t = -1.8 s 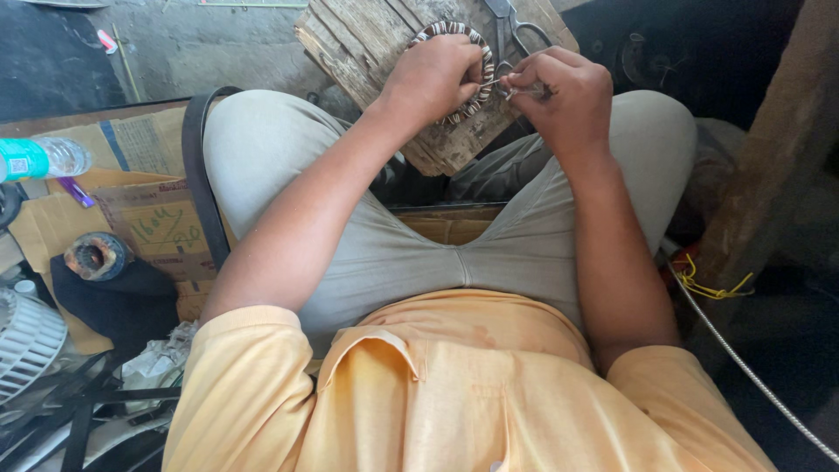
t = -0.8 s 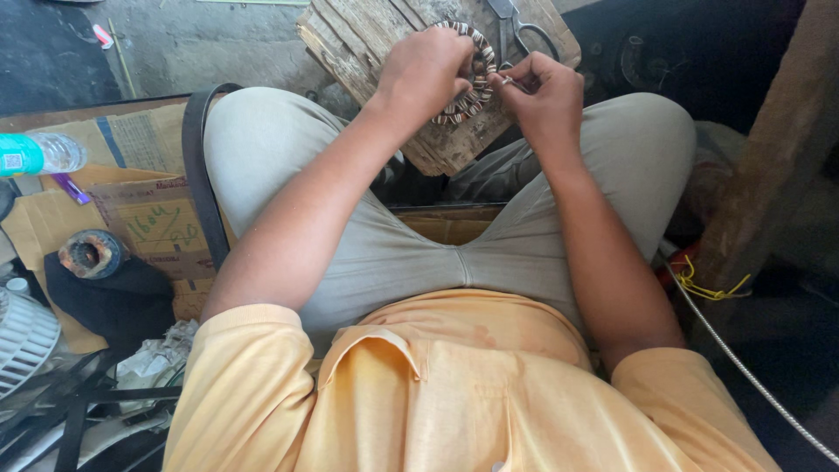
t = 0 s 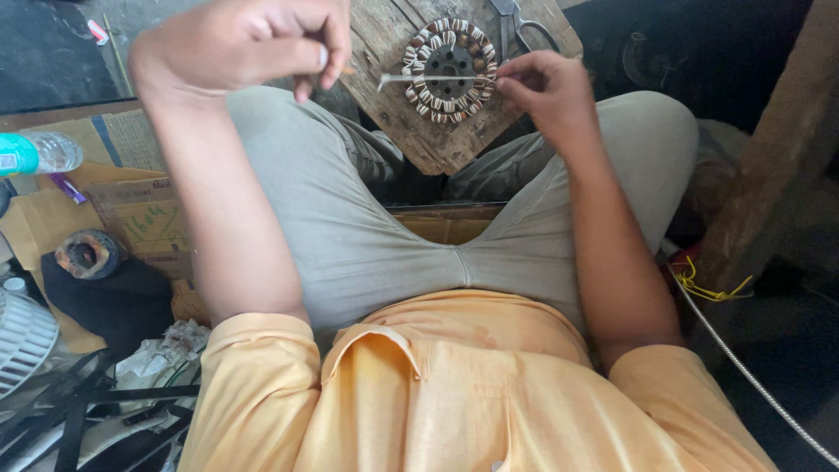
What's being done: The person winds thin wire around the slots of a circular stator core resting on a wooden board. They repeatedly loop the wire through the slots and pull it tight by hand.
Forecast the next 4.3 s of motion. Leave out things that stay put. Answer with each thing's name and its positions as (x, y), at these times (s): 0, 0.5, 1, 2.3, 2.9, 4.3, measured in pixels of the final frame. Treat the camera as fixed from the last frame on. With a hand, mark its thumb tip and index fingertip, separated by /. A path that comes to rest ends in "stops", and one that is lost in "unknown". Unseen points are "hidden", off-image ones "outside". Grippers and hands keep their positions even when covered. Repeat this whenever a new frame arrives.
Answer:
white binding thread with copper wire tip: (439, 79) (371, 87) (529, 54) (525, 31) (529, 62) (500, 86)
left hand: (320, 59)/(328, 76) (196, 78)/(194, 91) unknown
right hand: (499, 81)/(500, 72) (475, 85)/(475, 67) (531, 68)/(536, 68) (539, 39)/(542, 31) (533, 60)/(540, 54) (519, 75)/(528, 74)

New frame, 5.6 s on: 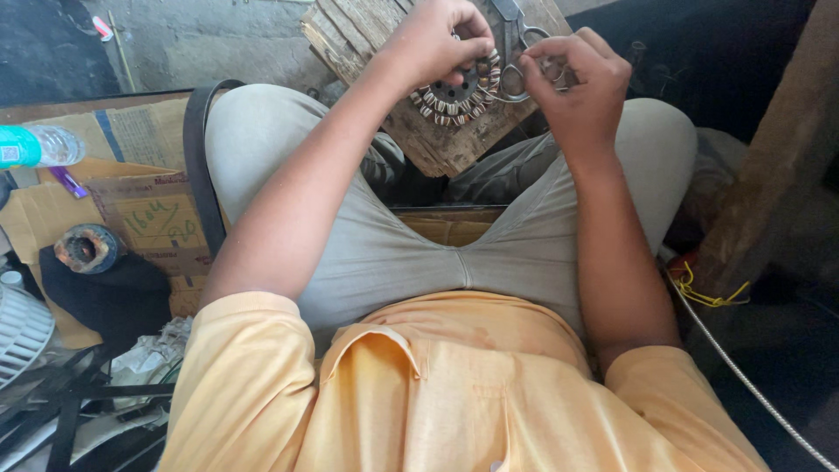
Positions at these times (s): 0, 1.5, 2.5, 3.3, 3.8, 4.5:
white binding thread with copper wire tip: (516, 71) (499, 90) (491, 80) (402, 90) (488, 78) (545, 82)
left hand: (491, 47)/(484, 45) (462, 79)/(462, 70) (432, 66)/(435, 64) (238, 83)/(251, 92) outside/(386, 33) (496, 47)/(485, 42)
right hand: (524, 61)/(531, 53) (507, 84)/(515, 83) (496, 80)/(508, 79) (494, 86)/(493, 75) (490, 100)/(492, 72) (576, 50)/(574, 39)

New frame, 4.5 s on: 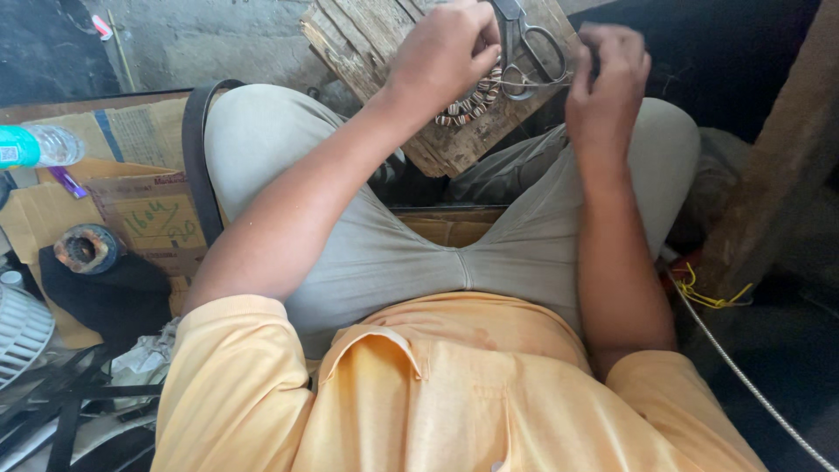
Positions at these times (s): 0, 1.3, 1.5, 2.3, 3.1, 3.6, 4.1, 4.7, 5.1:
white binding thread with copper wire tip: (544, 83) (533, 77) (528, 78) (509, 88) (506, 85) (508, 85) (505, 89) (503, 79) (496, 85)
left hand: (495, 46)/(484, 42) (474, 73)/(477, 69) (476, 75)/(478, 73) (479, 79)/(480, 79) (461, 70)/(468, 62) (470, 72)/(475, 70) (470, 73)/(474, 71) (464, 65)/(469, 60) (460, 78)/(464, 68)
right hand: (575, 50)/(574, 39) (532, 71)/(547, 73) (532, 77)/(546, 81) (518, 83)/(533, 87) (501, 80)/(520, 86) (512, 84)/(528, 92) (503, 86)/(517, 91) (504, 77)/(524, 87) (491, 88)/(512, 91)

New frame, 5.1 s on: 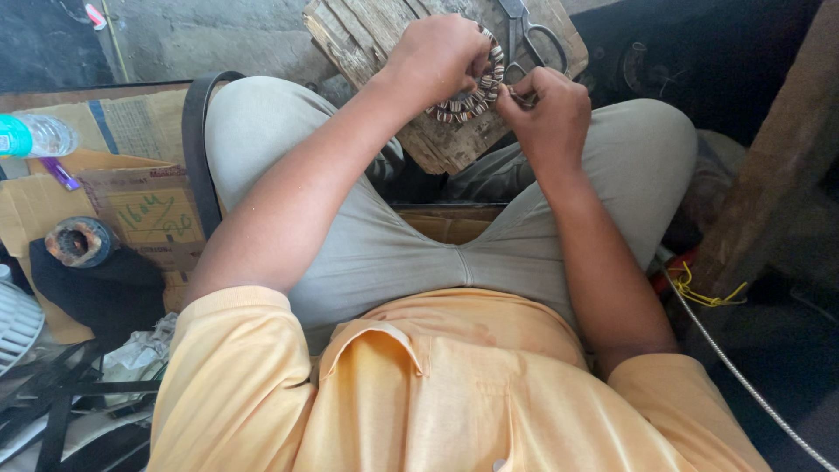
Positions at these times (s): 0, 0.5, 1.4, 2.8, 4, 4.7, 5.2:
white binding thread with copper wire tip: (503, 87) (491, 83) (427, 42) (556, 40) (529, 57) (523, 62) (521, 64)
left hand: (468, 78)/(472, 68) (412, 35)/(402, 37) outside (486, 15)/(486, 12) outside outside outside
right hand: (499, 89)/(520, 93) (530, 65)/(532, 66) (501, 80)/(500, 68) (580, 39)/(573, 39) (545, 42)/(543, 45) (536, 49)/(532, 46) (531, 50)/(529, 44)

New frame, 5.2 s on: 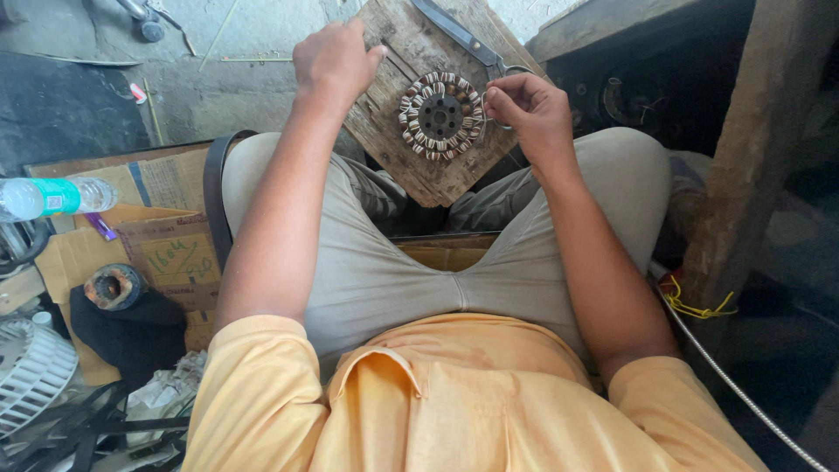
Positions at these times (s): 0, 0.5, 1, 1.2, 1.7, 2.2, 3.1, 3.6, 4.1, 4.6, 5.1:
left hand: (382, 50)/(356, 36) (384, 47)/(357, 34) (462, 101)/(476, 66) (473, 104)/(475, 88) (467, 98)/(457, 91) (465, 96)/(455, 88) (446, 101)/(440, 89) (447, 102)/(441, 89) (447, 101)/(441, 89) (448, 101)/(443, 88) (462, 107)/(470, 99)
right hand: (492, 91)/(490, 86) (493, 92)/(490, 86) (489, 99)/(485, 97) (487, 106)/(484, 100) (488, 96)/(488, 97) (489, 92)/(495, 90) (492, 103)/(504, 102) (485, 106)/(498, 105) (486, 111)/(500, 110) (491, 117)/(495, 119) (494, 115)/(496, 121)

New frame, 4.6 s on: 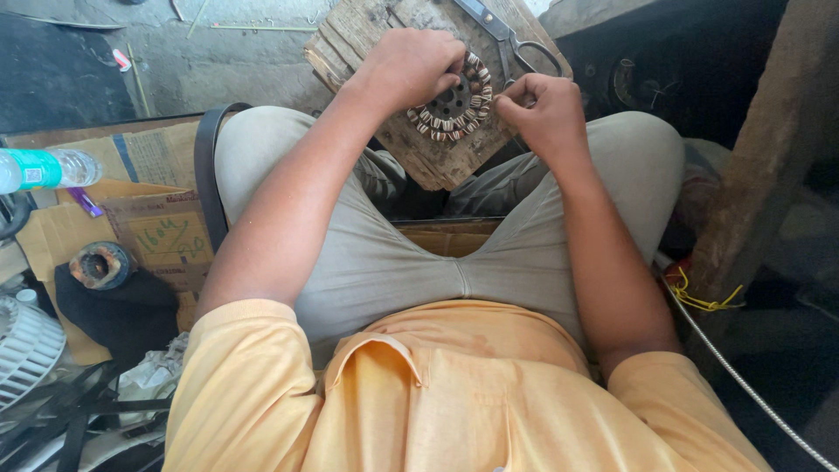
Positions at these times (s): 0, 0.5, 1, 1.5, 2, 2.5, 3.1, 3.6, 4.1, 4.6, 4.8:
white binding thread with copper wire tip: (498, 96) (502, 87) (491, 84) (484, 88) (472, 92) (437, 112) (518, 55) (505, 79) (511, 74) (499, 92) (496, 94)
left hand: (455, 81)/(450, 67) (470, 87)/(479, 79) (469, 84)/(472, 84) (460, 96)/(459, 79) (412, 120)/(409, 114) (346, 146)/(341, 137) outside/(466, 21) (463, 26)/(450, 29) (473, 62)/(456, 55) (458, 76)/(450, 63) (457, 76)/(451, 64)
right hand: (500, 99)/(504, 101) (503, 97)/(504, 104) (493, 86)/(503, 82) (487, 90)/(495, 84) (503, 82)/(503, 75) (482, 96)/(481, 87) (529, 63)/(531, 56) (498, 80)/(514, 60) (519, 59)/(523, 52) (501, 90)/(510, 81) (499, 100)/(503, 89)

